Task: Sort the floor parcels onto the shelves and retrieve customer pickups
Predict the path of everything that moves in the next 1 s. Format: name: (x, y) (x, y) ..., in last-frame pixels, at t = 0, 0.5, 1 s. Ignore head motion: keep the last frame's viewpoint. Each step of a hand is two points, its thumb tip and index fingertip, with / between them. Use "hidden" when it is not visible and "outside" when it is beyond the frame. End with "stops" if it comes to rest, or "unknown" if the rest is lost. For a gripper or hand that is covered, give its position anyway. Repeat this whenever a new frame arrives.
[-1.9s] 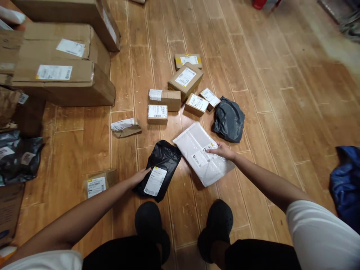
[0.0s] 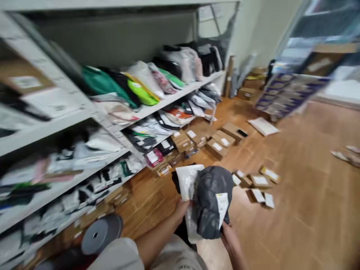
black plastic parcel: (176, 181) (108, 194) (62, 171)
white padded mailer: (189, 197) (116, 213) (76, 189)
dark gray plastic parcel: (213, 201) (131, 220) (99, 185)
left hand: (197, 200)/(195, 197) (120, 219)/(124, 215) (70, 191)/(76, 189)
right hand: (218, 218)/(218, 212) (144, 212)/(151, 204) (108, 181)/(110, 181)

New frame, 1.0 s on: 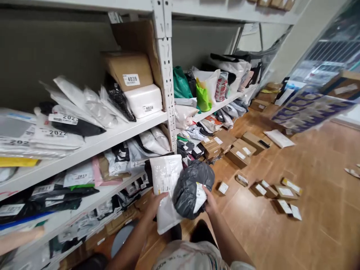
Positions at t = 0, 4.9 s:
white padded mailer: (167, 191) (162, 151)
left hand: (166, 194)/(165, 191) (159, 150)/(158, 149)

